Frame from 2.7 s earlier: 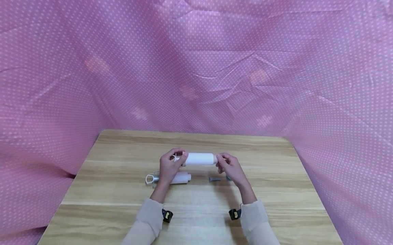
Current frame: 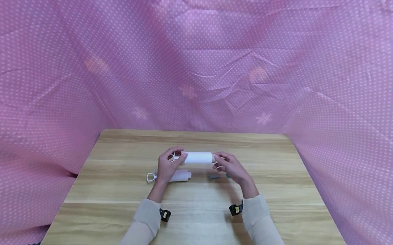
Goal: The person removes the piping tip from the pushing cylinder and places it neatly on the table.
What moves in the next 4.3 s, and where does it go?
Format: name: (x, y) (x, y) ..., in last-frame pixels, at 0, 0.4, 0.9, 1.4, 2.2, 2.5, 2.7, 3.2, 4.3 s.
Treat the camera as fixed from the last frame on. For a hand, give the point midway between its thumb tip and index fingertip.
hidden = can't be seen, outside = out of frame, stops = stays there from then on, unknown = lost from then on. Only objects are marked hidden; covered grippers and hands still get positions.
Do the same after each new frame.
white pushing cylinder with pink collar: (196, 158) (196, 158) (197, 156) (195, 158) (195, 158) (194, 158) (194, 158) (186, 153) (179, 153)
left hand: (181, 152) (183, 152) (183, 152) (182, 153) (181, 153) (180, 153) (180, 153) (172, 149) (167, 149)

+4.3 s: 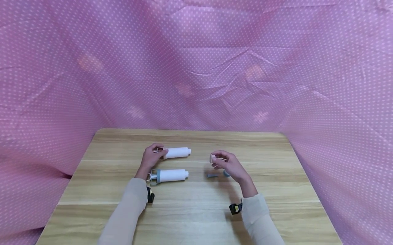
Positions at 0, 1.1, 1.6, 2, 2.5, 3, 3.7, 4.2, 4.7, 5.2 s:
pink screw ring: (212, 159) (211, 158) (209, 155) (207, 155) (201, 160) (199, 162) stops
pink piping tip: (220, 159) (219, 159) (217, 156) (215, 156) (209, 161) (206, 164) (204, 164) stops
left hand: (163, 148) (161, 140) (171, 142) (185, 150) (192, 155) (196, 160) stops
right hand: (209, 157) (207, 157) (206, 154) (203, 154) (197, 159) (196, 164) (197, 165) (201, 165) stops

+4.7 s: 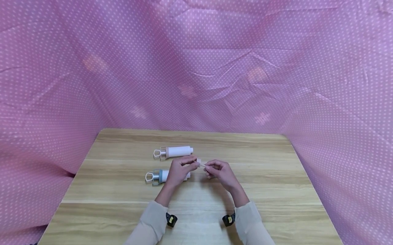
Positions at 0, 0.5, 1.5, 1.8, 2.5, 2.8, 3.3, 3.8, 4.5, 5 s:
pink screw ring: (198, 162) (199, 162) (203, 164) (203, 163) (203, 161) (203, 160) (203, 159) (206, 159) (212, 157) (216, 156)
pink piping tip: (204, 165) (204, 164) (198, 163) (198, 162) (198, 160) (198, 160) (200, 159) (200, 158) (203, 158) (204, 157)
left hand: (195, 160) (195, 161) (200, 162) (200, 162) (199, 159) (199, 159) (200, 157) (198, 153) stops
right hand: (202, 167) (202, 165) (203, 166) (202, 165) (203, 161) (202, 161) (202, 159) (205, 158) (211, 155) (214, 153)

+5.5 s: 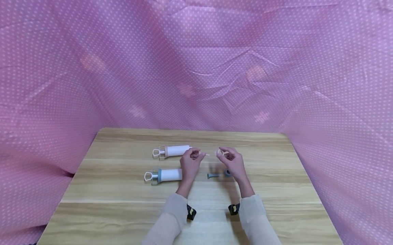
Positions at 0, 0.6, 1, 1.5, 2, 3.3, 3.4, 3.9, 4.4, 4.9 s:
pink piping tip: (205, 154) (207, 152) (210, 153) (214, 153) stops
left hand: (200, 152) (201, 150) (204, 149) (207, 150) stops

